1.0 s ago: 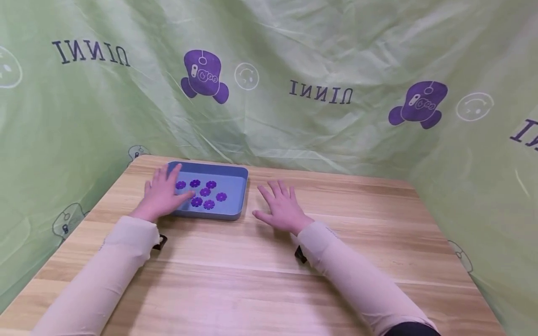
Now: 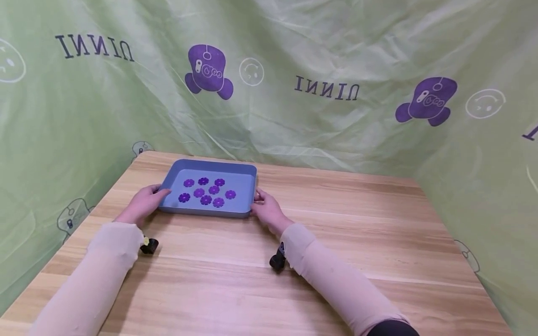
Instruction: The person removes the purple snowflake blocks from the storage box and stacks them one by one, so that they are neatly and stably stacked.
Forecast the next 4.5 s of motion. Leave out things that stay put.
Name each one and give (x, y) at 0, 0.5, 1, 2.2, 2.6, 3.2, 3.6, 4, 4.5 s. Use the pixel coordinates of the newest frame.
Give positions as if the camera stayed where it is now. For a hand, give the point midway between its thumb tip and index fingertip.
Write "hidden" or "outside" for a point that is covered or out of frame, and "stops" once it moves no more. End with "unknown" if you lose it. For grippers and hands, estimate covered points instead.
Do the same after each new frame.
blue storage tray: (208, 189) (229, 196) (248, 206) (267, 222) stops
purple snowflake block: (230, 194) (252, 201) (270, 212) (289, 230) stops
purple snowflake block: (219, 182) (239, 190) (256, 199) (276, 213) stops
purple snowflake block: (219, 203) (241, 210) (259, 221) (277, 239) stops
purple snowflake block: (214, 189) (234, 197) (252, 207) (271, 222) stops
right hand: (253, 197) (275, 202) (295, 214) (305, 225) (308, 219) (303, 226) (303, 226) unknown

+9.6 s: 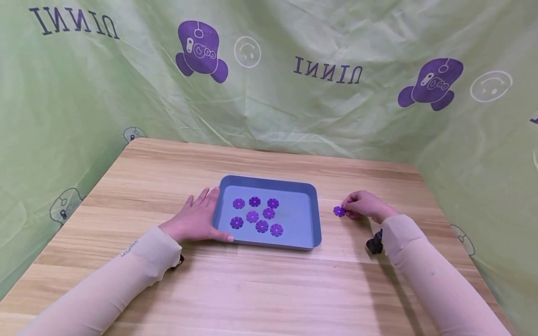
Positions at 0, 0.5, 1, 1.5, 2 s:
right hand: (344, 209) (339, 200) (309, 188) (284, 195) (275, 202)

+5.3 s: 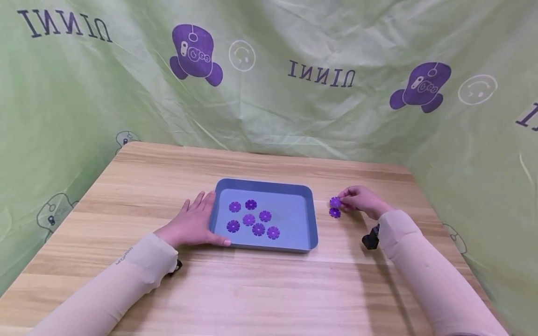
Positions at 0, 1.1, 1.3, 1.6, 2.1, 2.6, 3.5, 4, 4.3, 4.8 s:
purple snowflake block: (273, 232) (273, 232) (273, 232) (273, 232) (273, 232) (273, 232) (273, 232) (273, 232) (274, 233) (284, 221)
right hand: (340, 201) (342, 209) (341, 209) (341, 211) (341, 211) (338, 207) (275, 228) (275, 234) (276, 232) (287, 218)

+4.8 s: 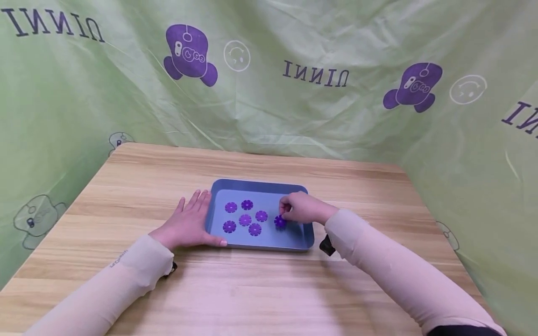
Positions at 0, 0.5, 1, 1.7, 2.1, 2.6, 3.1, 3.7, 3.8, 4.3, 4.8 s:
purple snowflake block: (280, 221) (295, 201) (313, 195) (333, 198) (333, 206) stops
right hand: (284, 218) (300, 200) (317, 194) (338, 199) (338, 206) (337, 208) (336, 208) (337, 208) (337, 209) (331, 209) (330, 213)

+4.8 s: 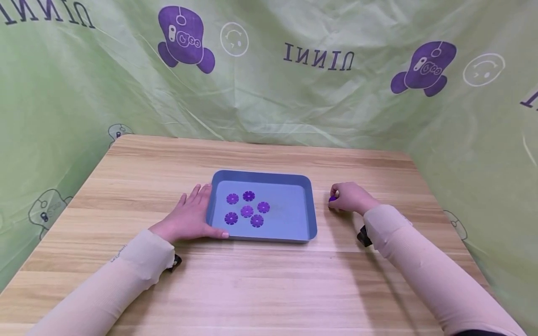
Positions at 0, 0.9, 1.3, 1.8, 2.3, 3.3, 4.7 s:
purple snowflake block: (263, 207) (263, 207) (263, 207) (263, 207) (263, 207) (268, 206) (322, 187)
right hand: (333, 204) (327, 184) (305, 180) (274, 193) (264, 204) (271, 202) (326, 185)

